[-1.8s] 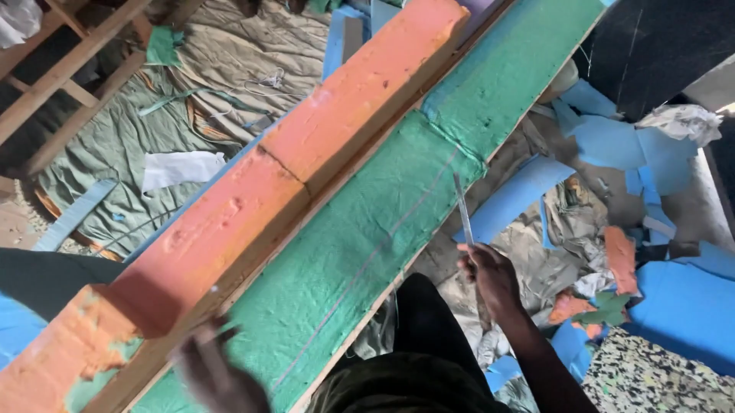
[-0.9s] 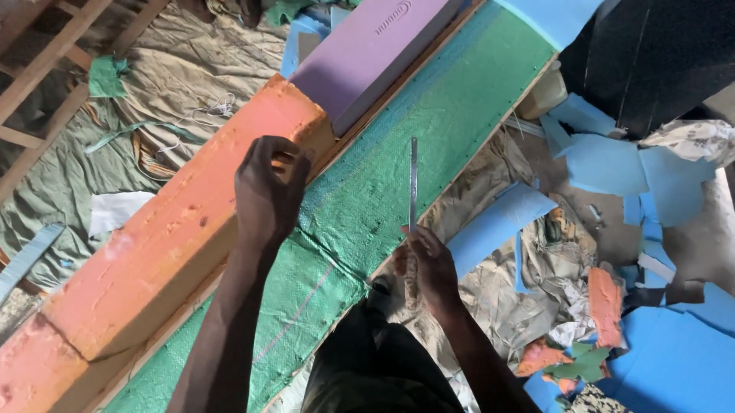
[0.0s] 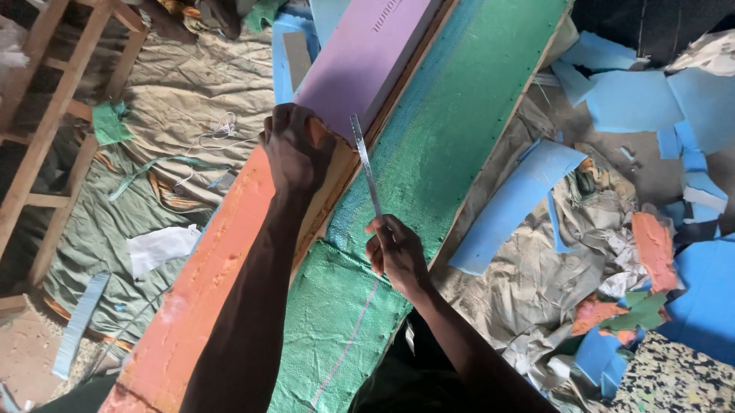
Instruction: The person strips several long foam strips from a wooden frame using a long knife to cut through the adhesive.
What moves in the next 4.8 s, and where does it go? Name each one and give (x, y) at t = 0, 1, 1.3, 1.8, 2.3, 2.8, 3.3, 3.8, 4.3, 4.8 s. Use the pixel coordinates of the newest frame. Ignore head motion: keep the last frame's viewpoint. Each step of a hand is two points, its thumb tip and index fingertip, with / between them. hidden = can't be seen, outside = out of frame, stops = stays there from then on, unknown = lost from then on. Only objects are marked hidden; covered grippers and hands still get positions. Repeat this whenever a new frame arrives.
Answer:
long knife: (376, 201) (494, 123) (534, 61) (488, 5) (467, 5) outside (454, 4) (449, 26) (443, 35) (438, 36)
left hand: (321, 130)/(316, 126) (372, 80)/(326, 56) outside outside outside outside outside outside outside outside
right hand: (379, 221)/(366, 232) (496, 142)/(482, 144) (534, 90)/(519, 96) (491, 32)/(478, 41) (468, 33)/(457, 40) (462, 25)/(450, 35) (452, 30)/(449, 30) (448, 52)/(444, 51) (442, 61)/(437, 63) (436, 50)/(431, 57)

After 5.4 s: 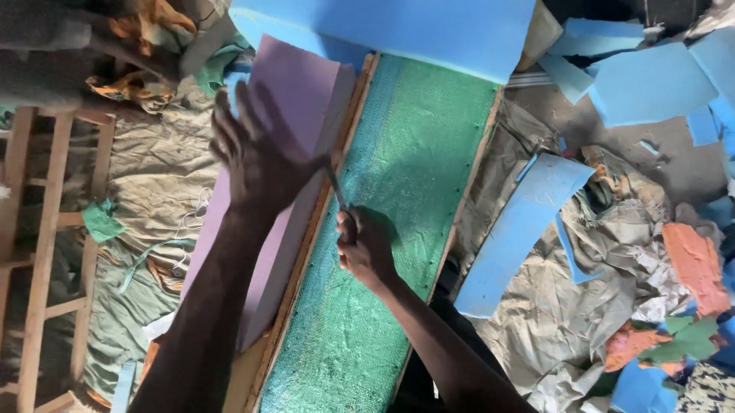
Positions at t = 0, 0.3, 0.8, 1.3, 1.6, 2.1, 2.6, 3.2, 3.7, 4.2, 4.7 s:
long knife: (339, 195) (329, 191) (316, 209) (300, 273) (300, 274) (296, 287) (286, 320) (260, 397) outside (260, 402) (255, 395)
left hand: (345, 156)/(253, 82) (301, 182)/(236, 144) (299, 170)/(242, 141) (305, 168)/(256, 146) (307, 162)/(261, 158) (282, 284)/(217, 229) (271, 271)/(223, 226) (272, 246)/(222, 209) (281, 242)/(229, 214) outside/(157, 409) (213, 410)/(160, 393)
right hand: (335, 224)/(335, 226) (331, 206)/(327, 216) (319, 226)/(308, 240) (297, 289)/(290, 295) (300, 282)/(292, 305) (297, 296)/(291, 311) (282, 331)/(276, 328) outside outside (262, 406)/(253, 412) (257, 399)/(249, 406)

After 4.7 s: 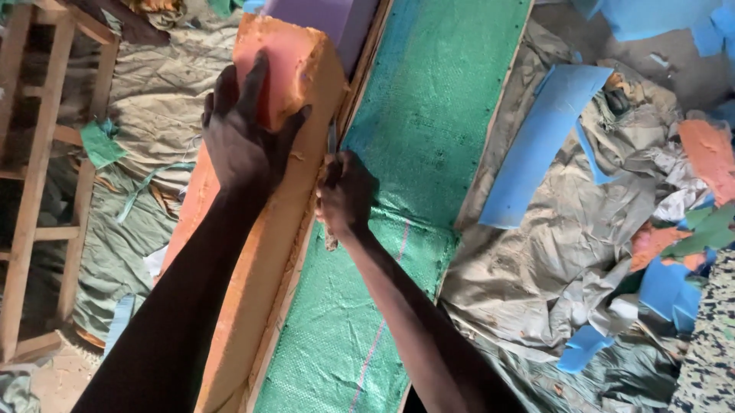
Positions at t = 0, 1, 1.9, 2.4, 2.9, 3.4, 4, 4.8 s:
long knife: (332, 155) (308, 235) (303, 250) (300, 268) (289, 291) (288, 319) (275, 343) (249, 401)
left hand: (307, 107)/(261, 52) (310, 100)/(278, 95) (292, 211)/(224, 154) (289, 207)/(236, 149) (283, 206)/(235, 153) (289, 201)/(242, 147) (291, 187)/(243, 137) (215, 388)/(148, 351)
right hand: (332, 162)/(325, 167) (309, 237)/(298, 246) (304, 236)/(298, 237) (301, 258)/(298, 257) (287, 288)/(283, 287) (282, 319)/(283, 317) (276, 337)/(264, 339) (251, 393)/(242, 401)

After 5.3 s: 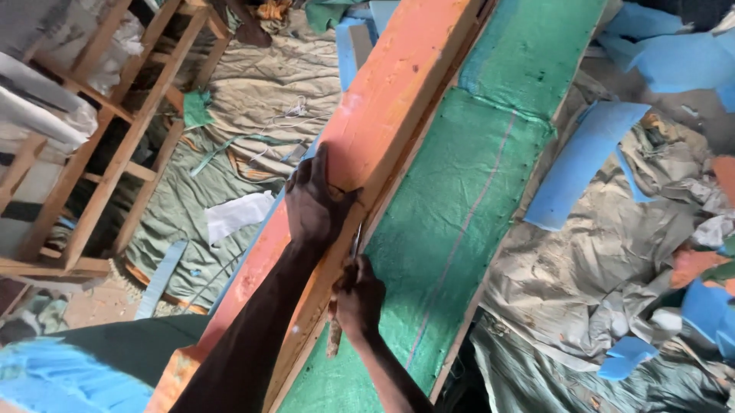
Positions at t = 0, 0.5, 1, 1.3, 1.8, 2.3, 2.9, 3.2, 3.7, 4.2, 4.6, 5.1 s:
long knife: (350, 270) (324, 324) (325, 316) (320, 331) (297, 365) outside outside outside outside outside outside outside
left hand: (359, 192)/(321, 146) (359, 192)/(320, 147) (311, 301)/(265, 240) (312, 289)/(264, 238) (312, 285)/(267, 236) (316, 276)/(269, 231) (310, 308)/(270, 242) (263, 409)/(219, 348) (252, 399)/(224, 354) (264, 385)/(233, 345) (262, 380)/(236, 341) (264, 375)/(238, 335)
right hand: (352, 264)/(341, 274) (322, 323)/(311, 322) (319, 315)/(319, 316) (323, 320)/(317, 324) (301, 346)/(291, 350) outside outside outside outside outside outside outside

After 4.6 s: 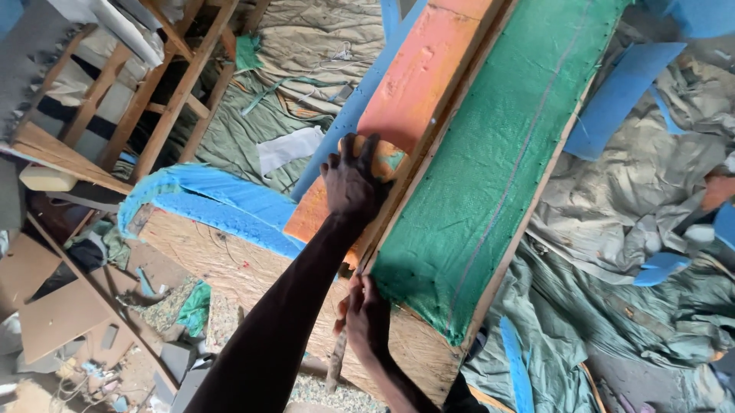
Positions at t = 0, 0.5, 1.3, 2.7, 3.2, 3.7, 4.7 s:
long knife: (355, 293) (348, 306) (335, 292) (654, 172) (659, 83) outside outside
right hand: (355, 280)/(345, 281) (349, 294)/(341, 287) (333, 298)/(329, 307) (675, 201)/(648, 194) (674, 100)/(658, 108) outside outside

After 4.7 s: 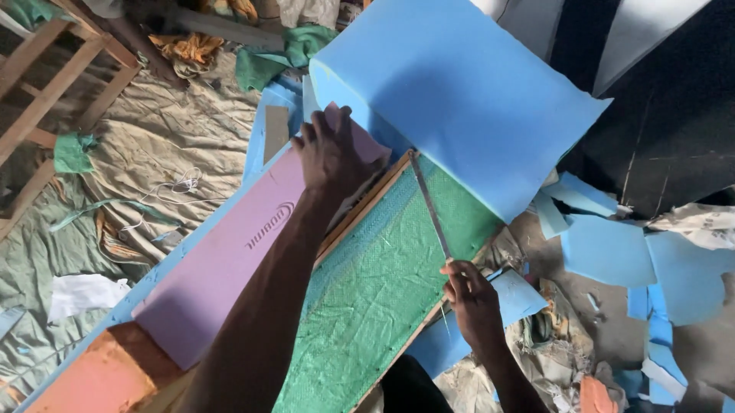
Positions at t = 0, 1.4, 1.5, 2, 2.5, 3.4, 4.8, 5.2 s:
long knife: (439, 233) (383, 207) (387, 204) (363, 209) (352, 213) (340, 228) (314, 287) (303, 264)
left hand: (390, 161)/(346, 113) (368, 147)/(350, 134) (370, 146)/(353, 134) (369, 147)/(353, 133) (344, 214)/(285, 147) (337, 210)/(302, 159) (338, 223)/(297, 149) (282, 285)/(231, 221)
right hand: (450, 269)/(441, 275) (391, 219)/(391, 230) (389, 220)/(388, 221) (362, 223)/(364, 231) (350, 229)/(354, 225) (337, 246)/(337, 243) (318, 299)/(320, 311) (305, 277)/(307, 269)

